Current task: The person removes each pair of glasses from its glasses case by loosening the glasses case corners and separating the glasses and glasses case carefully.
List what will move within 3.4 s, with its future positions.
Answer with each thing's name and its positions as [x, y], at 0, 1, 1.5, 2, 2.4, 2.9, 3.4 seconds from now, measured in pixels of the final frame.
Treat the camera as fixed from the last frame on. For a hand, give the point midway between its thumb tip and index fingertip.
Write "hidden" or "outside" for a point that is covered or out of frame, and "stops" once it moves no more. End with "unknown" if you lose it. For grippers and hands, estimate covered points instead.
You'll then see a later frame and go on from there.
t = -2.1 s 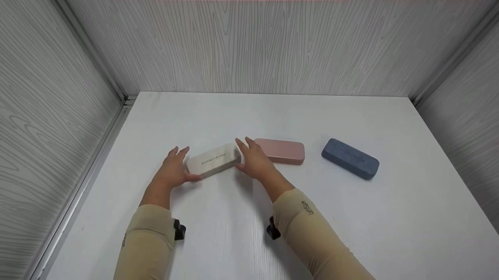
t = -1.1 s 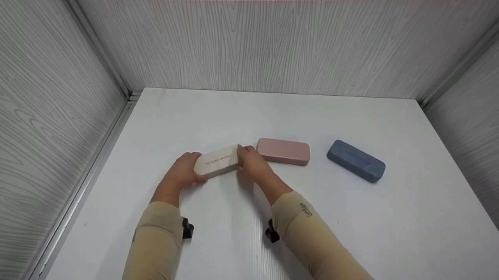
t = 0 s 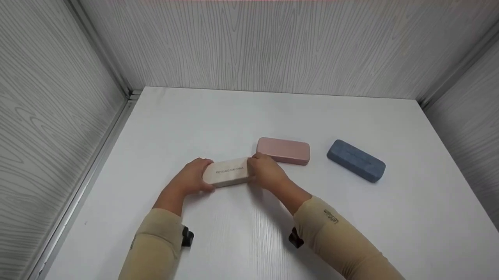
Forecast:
right hand: [247, 168] [246, 166] [245, 166] [246, 164] [245, 160] [243, 150] [243, 145]

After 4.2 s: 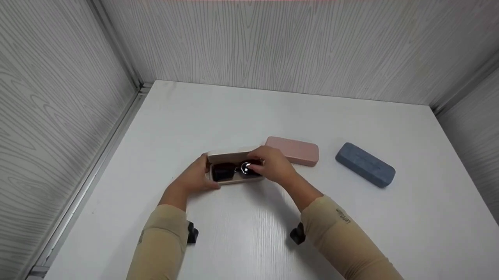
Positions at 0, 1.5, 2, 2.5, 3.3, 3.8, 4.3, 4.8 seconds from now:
black sunglasses: [237, 170] [236, 171] [238, 168] [245, 167] [253, 189] [251, 196] stops
right hand: [245, 159] [237, 167] [240, 165] [246, 165] [255, 185] [253, 191] stops

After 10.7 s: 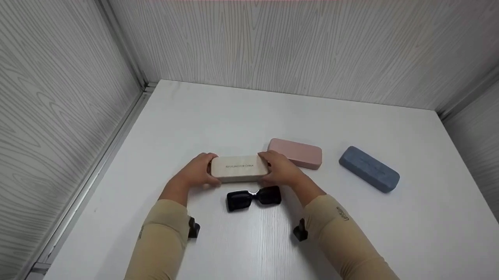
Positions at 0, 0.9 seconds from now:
cream glasses case: [239, 169] [232, 145]
left hand: [217, 167] [210, 144]
right hand: [256, 162] [252, 137]

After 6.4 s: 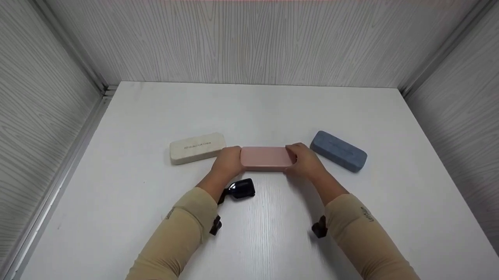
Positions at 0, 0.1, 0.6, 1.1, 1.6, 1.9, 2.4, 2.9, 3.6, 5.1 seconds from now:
right hand: [282, 154] [282, 154] [282, 155] [282, 155] [282, 155] [282, 153] [283, 150] [284, 147] [280, 135] [272, 151]

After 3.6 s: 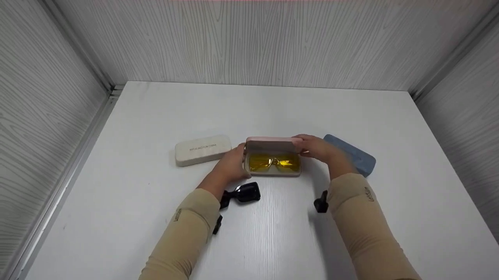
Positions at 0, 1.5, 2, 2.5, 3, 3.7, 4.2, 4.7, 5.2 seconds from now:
yellow glasses: [274, 163] [274, 161] [274, 161] [274, 161] [275, 162] [280, 157] [284, 169] [285, 185] [284, 189]
right hand: [287, 138] [278, 155] [274, 158] [275, 160] [277, 160] [285, 156] [290, 167] [287, 181] [289, 188]

